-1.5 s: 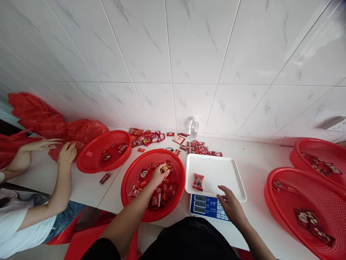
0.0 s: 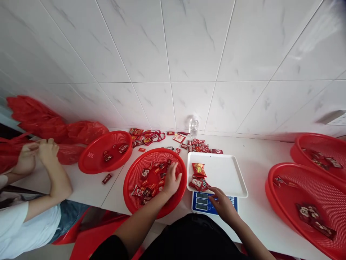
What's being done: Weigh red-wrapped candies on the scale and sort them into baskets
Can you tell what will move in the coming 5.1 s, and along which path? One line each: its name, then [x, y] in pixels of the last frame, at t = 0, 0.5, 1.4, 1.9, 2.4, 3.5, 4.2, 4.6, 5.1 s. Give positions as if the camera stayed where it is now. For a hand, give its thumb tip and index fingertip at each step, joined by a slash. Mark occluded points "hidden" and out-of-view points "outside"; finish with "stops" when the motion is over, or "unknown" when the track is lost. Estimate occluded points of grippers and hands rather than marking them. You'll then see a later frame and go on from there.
red snack packet: [198, 184] [198, 184] [198, 184] [198, 184] [198, 184] [198, 184] [198, 184] [198, 184] [206, 180]
handful of red-wrapped candies: hidden [170, 167] [187, 170] [201, 170] [193, 167] stops
left hand: [180, 174]/[178, 163] [172, 170]/[166, 161] [187, 174]/[187, 171] [197, 174]/[200, 166] [187, 175]/[186, 166] [178, 184]/[177, 177] [179, 171]/[179, 166] [168, 175]/[169, 170] [183, 175]/[184, 172]
right hand: [210, 196]/[206, 188] [212, 198]/[208, 192] [211, 195]/[207, 187] [209, 192]/[205, 182] [208, 179]/[208, 170] [205, 190]/[202, 181] [209, 191]/[206, 182] [199, 188]/[199, 172] [207, 178]/[202, 173]

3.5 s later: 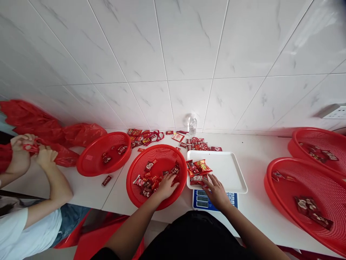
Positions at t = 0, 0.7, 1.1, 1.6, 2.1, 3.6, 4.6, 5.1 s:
red snack packet: [197, 180] [197, 180] [197, 180] [206, 178] [204, 192] hidden hidden hidden
red and yellow snack packet: [203, 167] [203, 167] [203, 167] [207, 164] [203, 173] [180, 203] [185, 207] [201, 198]
handful of red-wrapped candies: [192, 168] [192, 168] [192, 168] [192, 168] [192, 168] [175, 204] [177, 208] [190, 204]
left hand: [178, 183]/[178, 176] [179, 170]/[179, 165] [168, 174]/[169, 170] [183, 174]/[184, 171] [193, 170]/[199, 174] [179, 184]/[191, 188] [182, 187]/[192, 187] [193, 183]/[204, 188]
right hand: [206, 188]/[202, 179] [209, 189]/[206, 180] [200, 186]/[199, 170] [207, 176]/[202, 172] [198, 189]/[193, 188] [187, 172]/[189, 160] [204, 169]/[202, 168] [202, 176]/[202, 175]

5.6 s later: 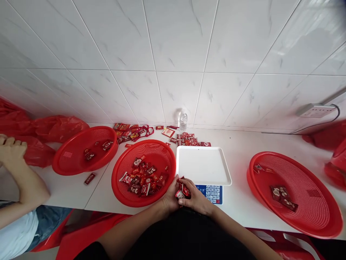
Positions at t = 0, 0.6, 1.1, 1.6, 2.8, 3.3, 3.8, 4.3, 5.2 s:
red and yellow snack packet: [183, 190] [194, 185] [197, 189] [203, 190] [215, 188] [222, 184] [240, 181] [252, 178] [292, 176]
handful of red-wrapped candies: [182, 192] [194, 184] [195, 188] [204, 194] [219, 191] [226, 188] [243, 185] [255, 182] [300, 181]
left hand: [180, 174]/[187, 180] [189, 178]/[194, 176] [195, 190]/[189, 173] [183, 182]/[183, 175] [151, 178]/[147, 165] [158, 165]/[158, 163] [158, 168]/[158, 165] stops
right hand: [179, 204]/[179, 180] [196, 176]/[192, 168] [199, 180]/[192, 172] [209, 178]/[197, 177] [226, 179]/[213, 175] [236, 178]/[223, 174] [252, 177]/[245, 174] [266, 175]/[258, 172] [320, 178]/[300, 170]

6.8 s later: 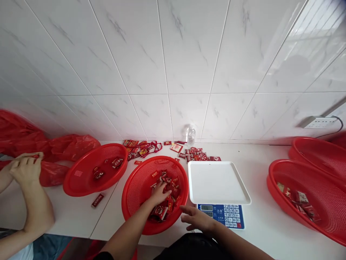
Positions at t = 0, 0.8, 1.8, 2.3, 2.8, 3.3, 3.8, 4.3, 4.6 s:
square red packet with white logo: hidden hidden [231, 206] [236, 183] stops
left hand: [170, 191]/[168, 183] [168, 208]/[172, 199] [224, 195]/[222, 187] [221, 229]/[217, 238] [212, 187]/[212, 192] [179, 194]/[174, 185] unknown
right hand: [181, 218]/[175, 207] [221, 229]/[210, 222] [224, 203]/[219, 208] [236, 205]/[227, 204] [235, 194]/[236, 200] [233, 205]/[231, 209] [229, 211]/[225, 211] [227, 217]/[222, 215] [226, 216]/[222, 213]

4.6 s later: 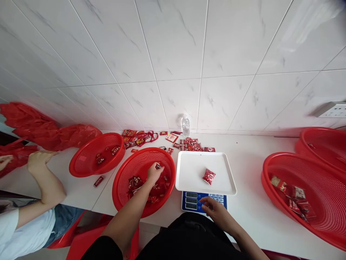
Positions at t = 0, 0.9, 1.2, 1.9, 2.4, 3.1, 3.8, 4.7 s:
handful of small red-wrapped candies: [158, 167] [195, 174] stops
small red-wrapped candy: hidden hidden hidden [158, 170] [188, 175] hidden hidden hidden
left hand: [164, 167]/[162, 169] [184, 164]/[184, 162] unknown
right hand: [202, 205]/[200, 203] [203, 190]/[200, 181] [198, 189]/[195, 179] [207, 197]/[205, 189] [209, 195]/[207, 187] [205, 191]/[202, 182] [204, 195]/[200, 187] [211, 193]/[207, 186]

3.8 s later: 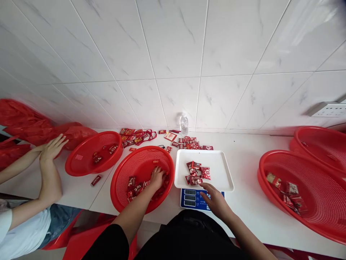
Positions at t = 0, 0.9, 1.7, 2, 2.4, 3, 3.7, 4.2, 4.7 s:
handful of small red-wrapped candies: [193, 173] [193, 173] [194, 171] [191, 169] [190, 164] [182, 178] [189, 187] [190, 193] [187, 197]
left hand: [166, 175]/[167, 172] [198, 178]/[198, 162] [184, 184]/[182, 174] [180, 192]/[177, 183] [178, 189]/[178, 182] [185, 167]/[191, 170] [191, 181]/[193, 180] [188, 187]/[187, 184] [187, 187]/[187, 186]
right hand: [202, 191]/[198, 184] [209, 189]/[205, 183] [191, 184]/[191, 167] [186, 179]/[186, 164] [187, 165]/[186, 165] [182, 171]/[182, 171] [199, 182]/[198, 172] [207, 181]/[204, 183] [205, 174]/[203, 174]

